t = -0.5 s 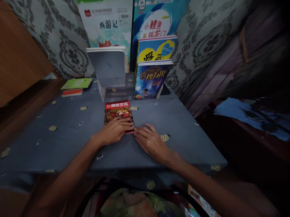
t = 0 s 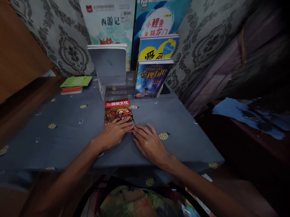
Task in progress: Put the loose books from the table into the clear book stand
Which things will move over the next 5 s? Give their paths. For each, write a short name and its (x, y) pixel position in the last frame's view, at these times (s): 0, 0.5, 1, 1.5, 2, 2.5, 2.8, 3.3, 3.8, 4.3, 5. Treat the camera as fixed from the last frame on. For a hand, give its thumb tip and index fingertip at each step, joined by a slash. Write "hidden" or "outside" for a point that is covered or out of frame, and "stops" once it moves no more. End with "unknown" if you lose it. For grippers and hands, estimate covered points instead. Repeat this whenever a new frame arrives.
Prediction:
red folk culture book: (119, 115) (119, 115) (119, 115) (119, 115) (119, 116) (121, 112) (119, 94) (117, 96) (111, 71) (108, 53) (111, 52)
left hand: (124, 132)/(135, 127) (120, 138)/(130, 131) (111, 142)/(122, 133) (99, 142)/(108, 133) (111, 114)/(111, 107) (112, 107)/(112, 103) (105, 97)/(107, 90) (104, 97)/(107, 92) (98, 75)/(99, 71) (95, 60)/(94, 54) (96, 58)/(94, 51)
right hand: (135, 137)/(129, 132) (133, 138)/(127, 133) (123, 140)/(118, 134) (108, 139)/(105, 136) (125, 115)/(124, 108) (130, 108)/(130, 102) (132, 93)/(128, 91) (129, 99)/(125, 91) (126, 72)/(121, 65) (126, 58)/(122, 46) (124, 59)/(122, 50)

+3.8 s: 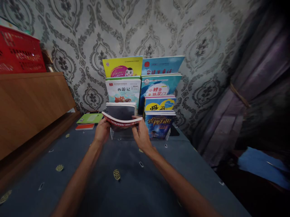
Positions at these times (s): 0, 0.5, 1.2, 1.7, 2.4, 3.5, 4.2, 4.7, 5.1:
red folk culture book: (122, 124) (122, 113) (123, 109) (123, 110) (123, 108) (124, 111) (123, 114) stops
left hand: (111, 125)/(113, 123) (111, 116)/(111, 113) (111, 112)/(110, 107) (112, 110)/(111, 109) (112, 110)/(112, 109) (113, 116)/(114, 116) (112, 116)/(111, 112) (111, 115)/(113, 116) (111, 116)/(112, 117)
right hand: (134, 124)/(130, 118) (135, 115)/(132, 107) (133, 115)/(132, 107) (132, 117)/(136, 104) (133, 116)/(137, 102) unknown

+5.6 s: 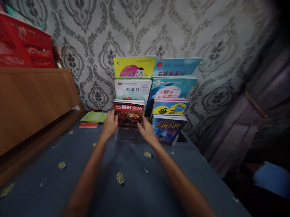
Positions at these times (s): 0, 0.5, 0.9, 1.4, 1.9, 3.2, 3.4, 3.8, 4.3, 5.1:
light green paperback book: (94, 117) (94, 117) (94, 117) (95, 116) (95, 118) (95, 147) (95, 147) (96, 148) (97, 151) (100, 158)
left hand: (116, 115)/(117, 114) (116, 114)/(117, 112) (107, 114)/(110, 114) (103, 125)/(102, 119) (101, 123)/(102, 123) (99, 144)/(98, 140) (94, 143)/(93, 137) (95, 147)/(95, 141) (94, 154)/(95, 146) (98, 169)/(98, 159)
right hand: (138, 123)/(138, 113) (138, 123)/(138, 113) (138, 125)/(141, 114) (116, 165)/(110, 160) (115, 163)/(110, 160) (118, 156)/(113, 152) (118, 156)/(112, 152) (119, 155)/(114, 151) (119, 155)/(114, 151) (116, 161)/(114, 158)

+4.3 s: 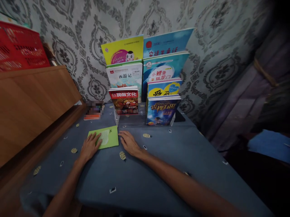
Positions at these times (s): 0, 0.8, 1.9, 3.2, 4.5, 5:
light green paperback book: (103, 138) (105, 142) (124, 145) (134, 143) (136, 143) (137, 145)
left hand: (100, 140)/(100, 134) (104, 151)/(104, 144) (121, 154)/(122, 145) (122, 136)/(123, 133) (138, 157)/(137, 141) (134, 158)/(138, 144)
right hand: (121, 138)/(116, 136) (119, 143)/(117, 141) (141, 163)/(136, 155) (127, 141)/(124, 135) (145, 139)/(142, 133) (151, 146)/(150, 143)

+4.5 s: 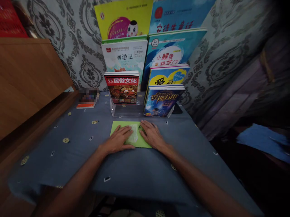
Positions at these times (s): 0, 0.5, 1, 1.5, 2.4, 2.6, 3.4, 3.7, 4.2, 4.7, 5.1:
left hand: (134, 147)/(133, 132) (130, 148)/(134, 135) (121, 139)/(126, 128) (126, 131)/(128, 123) (126, 130)/(128, 125) (126, 130)/(128, 125) (126, 130)/(128, 125) (126, 130)/(128, 125) (125, 131)/(127, 126) (121, 137)/(130, 138) (122, 135)/(130, 138)
right hand: (141, 130)/(139, 124) (147, 137)/(147, 134) (150, 153)/(147, 149) (125, 129)/(123, 123) (141, 126)/(139, 119) (141, 128)/(140, 120) (139, 149)/(135, 138) (118, 170)/(113, 155) (137, 166)/(131, 149) (145, 158)/(141, 142) (145, 159)/(141, 143)

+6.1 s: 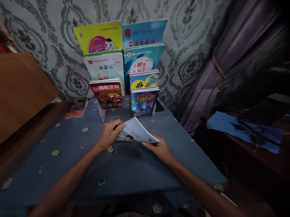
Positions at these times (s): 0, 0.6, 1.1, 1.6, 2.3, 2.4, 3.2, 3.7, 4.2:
light green paperback book: (135, 131) (127, 136) stops
left hand: (125, 123)/(120, 132) (116, 128)/(113, 133) (113, 128)/(114, 125) (113, 130)/(115, 126) (114, 129)/(117, 126) (116, 129)/(119, 125) (134, 148)/(142, 145) (136, 155)/(145, 154) (122, 137)/(121, 130)
right hand: (141, 142)/(139, 138) (135, 133)/(138, 140) (138, 131)/(141, 138) (115, 132)/(112, 124) (132, 123)/(128, 120) (132, 123)/(128, 120) (132, 122)/(128, 120) (131, 126)/(127, 122) (130, 141)/(128, 132)

